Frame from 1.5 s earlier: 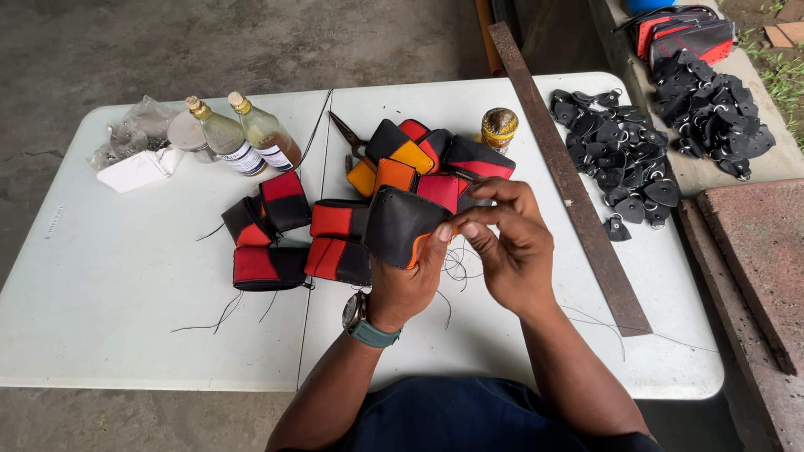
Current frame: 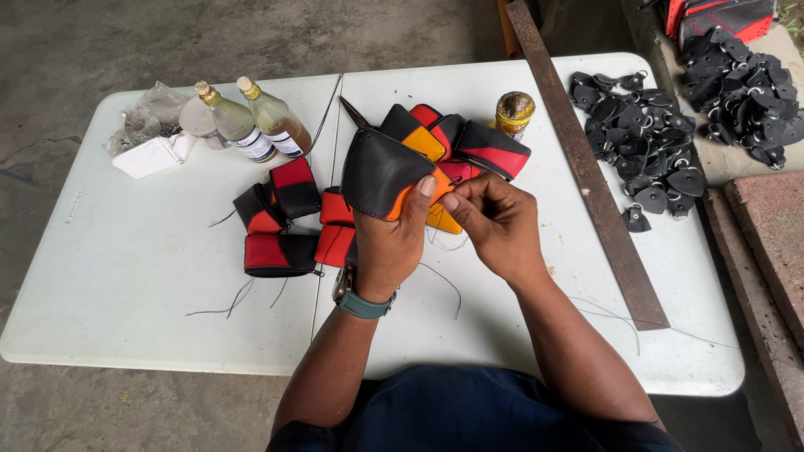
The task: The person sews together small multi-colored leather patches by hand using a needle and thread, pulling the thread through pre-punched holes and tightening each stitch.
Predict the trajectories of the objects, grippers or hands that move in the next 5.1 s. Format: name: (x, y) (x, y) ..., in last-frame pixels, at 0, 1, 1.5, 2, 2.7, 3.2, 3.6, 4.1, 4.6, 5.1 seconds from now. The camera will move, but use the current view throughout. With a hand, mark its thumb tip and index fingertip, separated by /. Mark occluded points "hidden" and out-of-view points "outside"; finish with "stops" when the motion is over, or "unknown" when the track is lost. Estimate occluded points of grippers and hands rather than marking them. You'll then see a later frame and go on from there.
black and orange leather pouch: (392, 175) (382, 179) (377, 177) (361, 171) (379, 186) (365, 173) (368, 170) (371, 167) (368, 163) (358, 165)
needle with black thread: (450, 191) (439, 186) (439, 190) (439, 184) (438, 176) (446, 180) (453, 183) (462, 187) (502, 193) (539, 201)
left hand: (431, 184)/(427, 176) (416, 176)/(418, 173) (411, 173)/(411, 171) (385, 160)/(391, 167) (415, 183)/(413, 177) (394, 164)/(397, 166) (391, 171)/(387, 162) (417, 184)/(410, 171) (407, 180)/(392, 162) (403, 188)/(394, 176)
right hand: (449, 204)/(455, 205) (438, 194)/(447, 195) (440, 199)/(450, 198) (425, 238)/(435, 238) (436, 184)/(447, 184) (441, 282)/(442, 267) (489, 231)/(501, 218) (457, 192)/(462, 198) (504, 206)/(501, 199) (551, 202)/(548, 202)

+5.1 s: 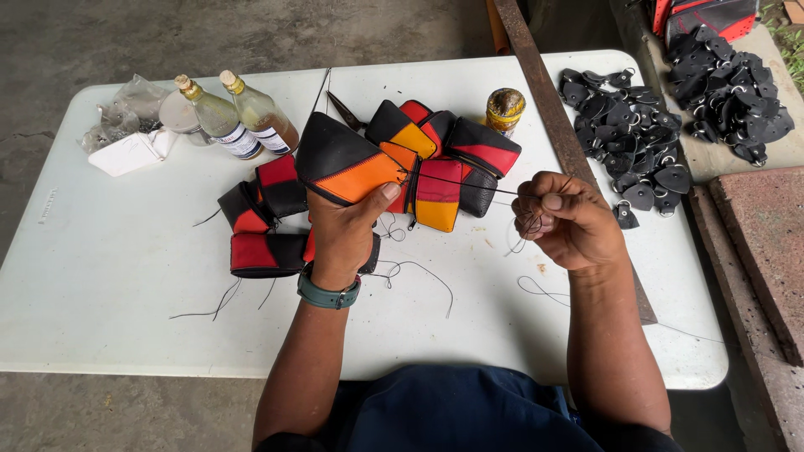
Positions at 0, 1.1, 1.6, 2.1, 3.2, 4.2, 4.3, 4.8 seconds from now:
black and orange leather pouch: (349, 161) (329, 156) (333, 172) (331, 198) (418, 217) (427, 219) (427, 213) (411, 198)
needle with black thread: (534, 198) hidden hidden hidden (547, 176) (515, 135) (519, 132) (552, 147)
left hand: (396, 185)/(387, 173) (379, 174)/(369, 163) (374, 206)/(364, 185) (365, 231)/(354, 198) (435, 243)/(437, 212) (441, 234)/(446, 213) (446, 240)/(445, 215) (433, 236)/(416, 200)
right hand: (546, 199)/(543, 199) (474, 286)/(471, 246) (697, 200)/(710, 182) unknown

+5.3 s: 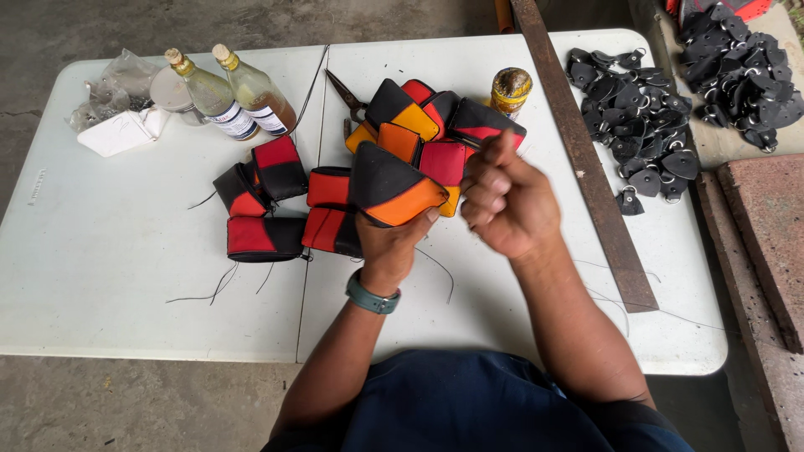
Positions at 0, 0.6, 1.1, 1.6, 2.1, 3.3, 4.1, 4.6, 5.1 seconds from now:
black and orange leather pouch: (393, 187) (397, 180) (396, 162) (400, 167) (412, 171) (408, 174) (410, 161) (401, 175) (360, 171)
needle with black thread: hidden hidden hidden (463, 190) (459, 199) (459, 157) (468, 143) (552, 179) (620, 163)
left hand: (435, 210)/(423, 183) (437, 185)/(436, 181) (435, 168)/(429, 160) (442, 177)/(437, 168) (443, 177)/(434, 165) (426, 172)/(423, 148) (460, 174)/(461, 168) (444, 192)/(445, 187) (408, 193)/(411, 198)
right hand: (511, 135)/(505, 157) (549, 167)/(533, 190) (498, 216)/(480, 194) (469, 206)/(460, 193) (467, 206)/(465, 199) (461, 208)/(468, 198) (469, 161)/(462, 153) (548, 179)/(548, 167) (714, 163)/(728, 137)

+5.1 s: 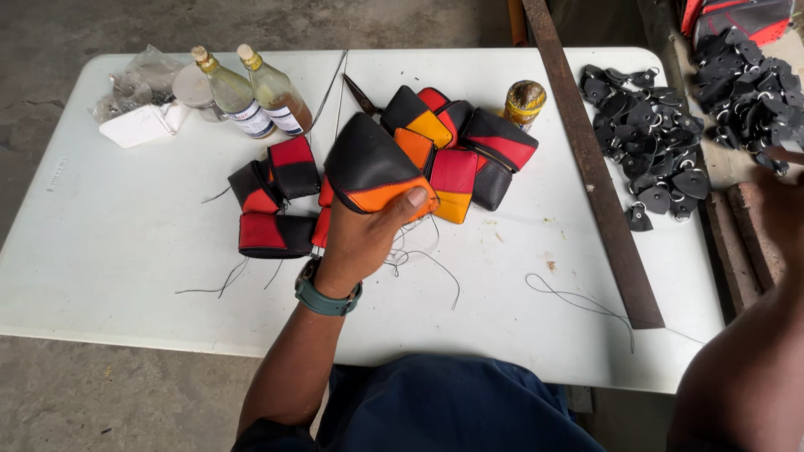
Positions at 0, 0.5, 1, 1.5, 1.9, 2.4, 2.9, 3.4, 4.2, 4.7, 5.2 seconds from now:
black and orange leather pouch: (376, 168) (406, 157) (381, 159) (421, 177) (442, 186) (440, 182) (472, 203) (470, 218) (473, 210) (464, 222) (469, 233)
needle with black thread: (634, 170) (695, 159) (749, 148) (472, 218) hidden hidden hidden (548, 119) (573, 122) (617, 137) (599, 151)
left hand: (422, 191)/(425, 196) (453, 187)/(454, 187) (422, 181)/(423, 179) (455, 199)/(454, 190) (476, 229)/(470, 194) (473, 219)/(466, 205) (497, 238)/(498, 208) (460, 223)/(459, 196) (489, 243)/(475, 202) (460, 252)/(455, 232) (449, 251)/(452, 228)
right hand: (729, 175)/(745, 149) (470, 246)/(456, 193) (758, 127)/(743, 150) (474, 226)/(467, 221) (510, 187)/(501, 213) (512, 218)/(497, 235) (550, 146)/(531, 167) (552, 120)/(532, 138) (575, 120)/(550, 136) (597, 151)/(575, 184) (586, 171)/(563, 200)

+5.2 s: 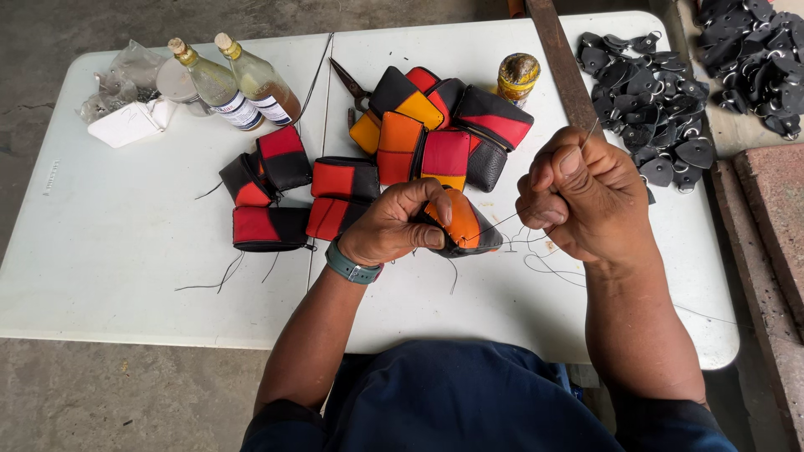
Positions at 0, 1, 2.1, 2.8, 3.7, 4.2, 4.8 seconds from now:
black and orange leather pouch: (460, 223) (440, 218) (424, 217) (435, 233) (452, 248) (455, 244) (436, 241)
needle with black thread: (588, 134) (560, 157) (566, 158) (466, 238) (482, 254) (485, 250) (456, 224)
left hand: (440, 243)/(443, 219) (432, 247)/(427, 218) (421, 243)/(415, 218) (444, 249)/(442, 225) (469, 259)/(467, 238) (472, 255)/(469, 237) (450, 221)/(456, 208)
right hand: (575, 156)/(553, 186) (547, 170)/(530, 200) (579, 168)/(562, 161) (502, 247)/(466, 232) (483, 254)/(482, 250) (494, 253)/(492, 247) (461, 240)/(452, 223)

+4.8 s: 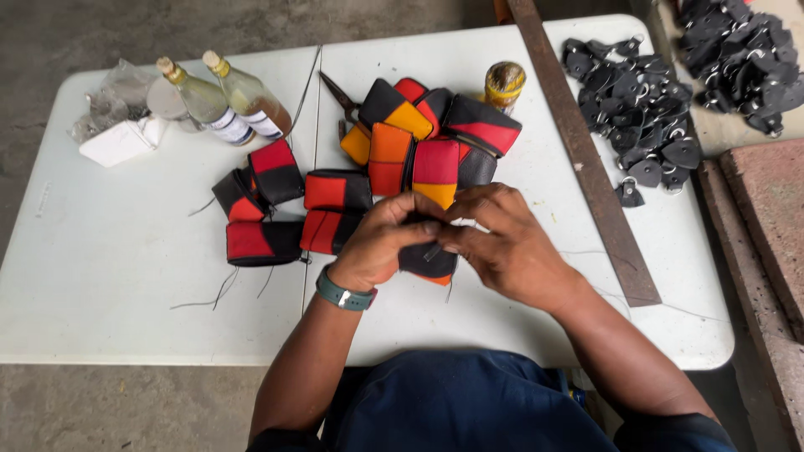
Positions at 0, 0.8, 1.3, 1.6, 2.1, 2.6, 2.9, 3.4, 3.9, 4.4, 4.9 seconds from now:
black and orange leather pouch: (427, 251) (352, 163) (367, 156) (342, 154) (371, 158) (417, 187) (417, 188) (430, 205) (436, 210) (420, 198) (417, 207)
needle with black thread: (445, 235) (694, 170) (428, 182) (432, 181) (438, 179) (445, 177) (450, 172) (456, 191) (437, 191) (438, 187) (425, 205)
left hand: (440, 231)/(445, 217) (361, 157)/(349, 154) (394, 163)/(382, 159) (351, 144)/(339, 142) (360, 140)/(349, 131) (411, 168)/(405, 157) (423, 169)/(423, 162) (433, 188)/(434, 177) (447, 200)/(447, 179) (428, 196)/(431, 166) (446, 212)/(440, 189)
right hand: (451, 250)/(440, 234) (689, 195)/(689, 169) (436, 179)/(440, 180) (472, 276)/(452, 276) (487, 324)/(483, 321) (466, 196)/(452, 174) (477, 198)/(457, 175) (471, 198)/(469, 190) (469, 197)/(476, 188) (485, 187)/(505, 152) (435, 220)/(431, 220)

